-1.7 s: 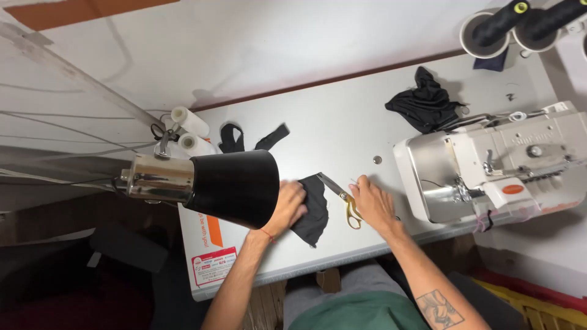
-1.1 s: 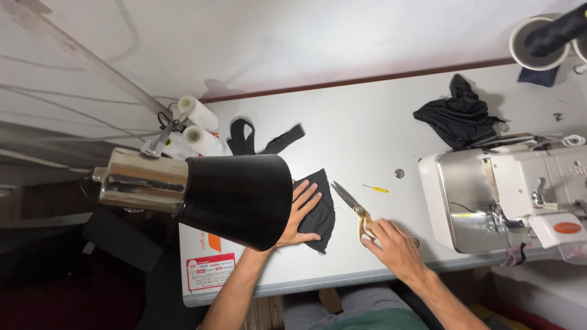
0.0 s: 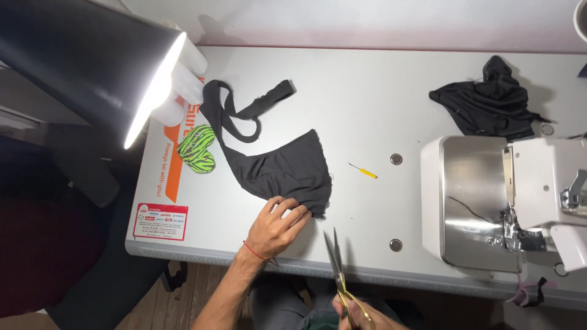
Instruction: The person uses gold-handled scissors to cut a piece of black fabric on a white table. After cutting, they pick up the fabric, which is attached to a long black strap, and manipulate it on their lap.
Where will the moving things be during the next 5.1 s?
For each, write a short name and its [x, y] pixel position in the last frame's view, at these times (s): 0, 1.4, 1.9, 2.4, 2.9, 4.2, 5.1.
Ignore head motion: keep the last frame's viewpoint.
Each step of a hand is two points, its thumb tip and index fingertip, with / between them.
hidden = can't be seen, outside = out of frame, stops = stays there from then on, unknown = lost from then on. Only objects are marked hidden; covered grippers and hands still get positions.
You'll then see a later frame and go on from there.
gold-handled scissors: [340, 280] [346, 301] [347, 293] [281, 260] [295, 265] [341, 278] [350, 292]
black fabric piece with long strap: [289, 172] [330, 176] [317, 184] [312, 185] [312, 188] [307, 191] [307, 188]
left hand: [302, 212]/[308, 214] [347, 223]/[345, 203] [332, 232]/[318, 164] [295, 184]/[305, 169] [318, 222]/[315, 164] [313, 239]/[310, 160] [319, 239]/[309, 158]
right hand: [348, 305]/[339, 315] outside [339, 327]/[351, 328] [277, 277]/[292, 235] [284, 289]/[295, 236] [331, 291]/[346, 260] [351, 322]/[357, 329]

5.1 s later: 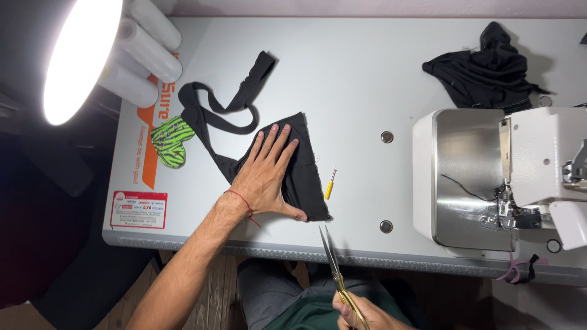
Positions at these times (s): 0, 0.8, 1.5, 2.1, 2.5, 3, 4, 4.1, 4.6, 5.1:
gold-handled scissors: [338, 278] [329, 260] [331, 264] [330, 259] [328, 257] [331, 257] [326, 254] [327, 254] [328, 258] [328, 263]
right hand: [338, 309]/[345, 315] [318, 281]/[333, 297] [321, 287]/[337, 302] [319, 281]/[336, 295] [319, 279]/[333, 294] [320, 279]/[337, 292] [317, 274]/[335, 291] [317, 272]/[334, 290] [318, 276]/[335, 295] [316, 282]/[333, 301]

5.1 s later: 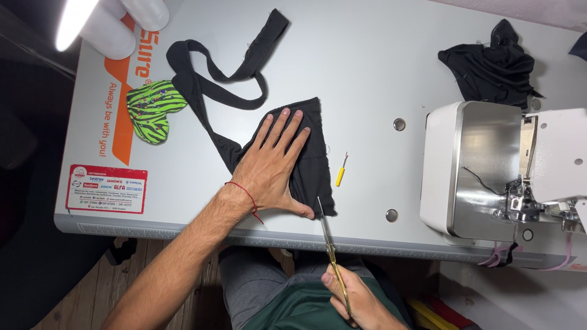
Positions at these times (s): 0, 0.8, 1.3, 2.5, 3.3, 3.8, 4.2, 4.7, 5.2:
gold-handled scissors: [330, 251] [330, 253] [329, 250] [329, 249] [328, 245] [328, 247] [328, 246] [329, 240] [328, 236]
black fabric piece with long strap: [301, 162] [301, 168] [301, 169] [301, 175] [301, 176] [301, 180] stops
left hand: [314, 221]/[308, 128] [313, 226]/[308, 132] [314, 228]/[308, 135] [314, 233]/[308, 140] [314, 235]/[307, 142] [314, 241]/[306, 147] stops
right hand: [320, 272]/[335, 290] [318, 273]/[332, 291] [319, 272]/[333, 291] [317, 269]/[332, 288] [315, 268]/[331, 286] [316, 268]/[330, 286] [316, 265]/[331, 283] [317, 259]/[329, 278] [318, 254]/[323, 270]

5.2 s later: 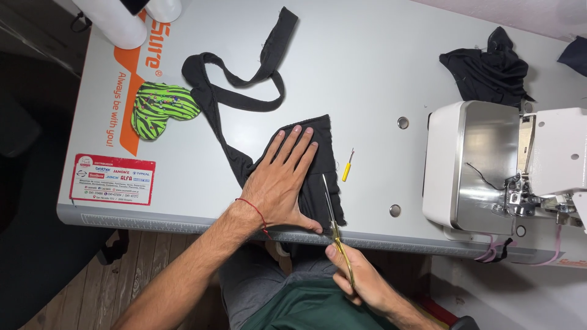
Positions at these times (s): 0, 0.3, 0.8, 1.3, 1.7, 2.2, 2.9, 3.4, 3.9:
gold-handled scissors: [335, 229] [335, 229] [332, 221] [333, 212] [333, 208] [335, 203] [333, 204] [333, 199] [334, 192]
right hand: [325, 247]/[329, 263] [325, 247]/[329, 264] [324, 239]/[327, 257] [325, 230]/[322, 248] [326, 226]/[324, 247] [328, 219]/[332, 241] [325, 221]/[329, 241] [325, 215]/[330, 235] [326, 207]/[334, 227]

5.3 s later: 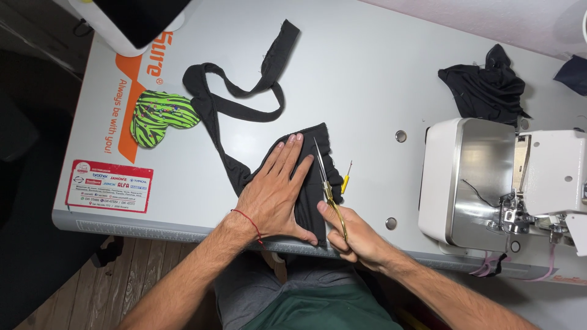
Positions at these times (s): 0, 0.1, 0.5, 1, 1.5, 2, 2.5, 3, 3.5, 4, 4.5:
gold-handled scissors: [327, 189] [328, 193] [327, 189] [324, 183] [323, 177] [323, 169] [324, 167] [326, 165] [323, 161] [322, 155] [379, 95]
left hand: [318, 247]/[311, 155] [317, 248]/[312, 158] [321, 246]/[314, 161] [320, 246]/[313, 161] [321, 245]/[313, 162] [320, 245]/[313, 163] [320, 244]/[313, 164] [319, 244]/[311, 166] [318, 245]/[310, 167] [316, 246]/[310, 168] [312, 245]/[306, 171]
right hand: [318, 205]/[330, 225] [318, 208]/[331, 227] [323, 200]/[321, 224] [321, 193]/[321, 218] [321, 184]/[324, 212] [320, 179]/[324, 206] [319, 178]/[330, 201] [318, 176]/[331, 199] [316, 171]/[330, 195] [316, 164]/[327, 187] [360, 135]/[366, 125]

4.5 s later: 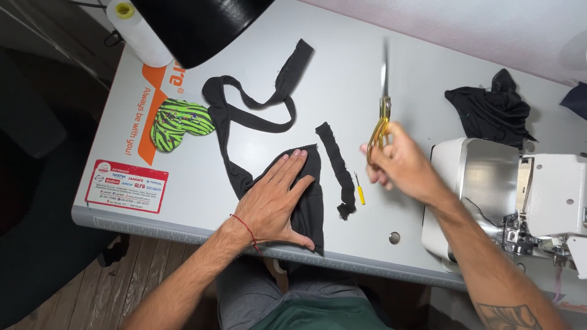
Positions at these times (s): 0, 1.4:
left hand: [315, 252]/[312, 180] [286, 181]/[290, 178]
right hand: [366, 147]/[372, 138] [352, 174]/[355, 135]

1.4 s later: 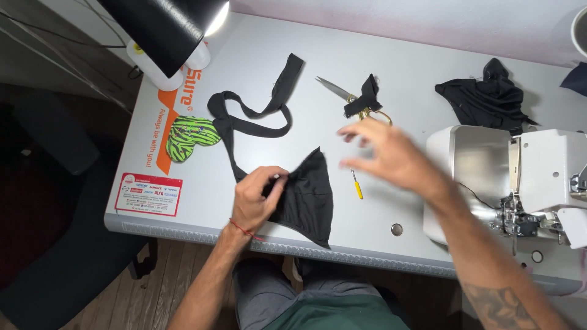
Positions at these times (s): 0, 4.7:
black fabric piece with long strap: [301, 197] [421, 172]
left hand: [285, 179]/[288, 176] [271, 266]/[283, 263]
right hand: [341, 167]/[342, 132] [586, 72]/outside

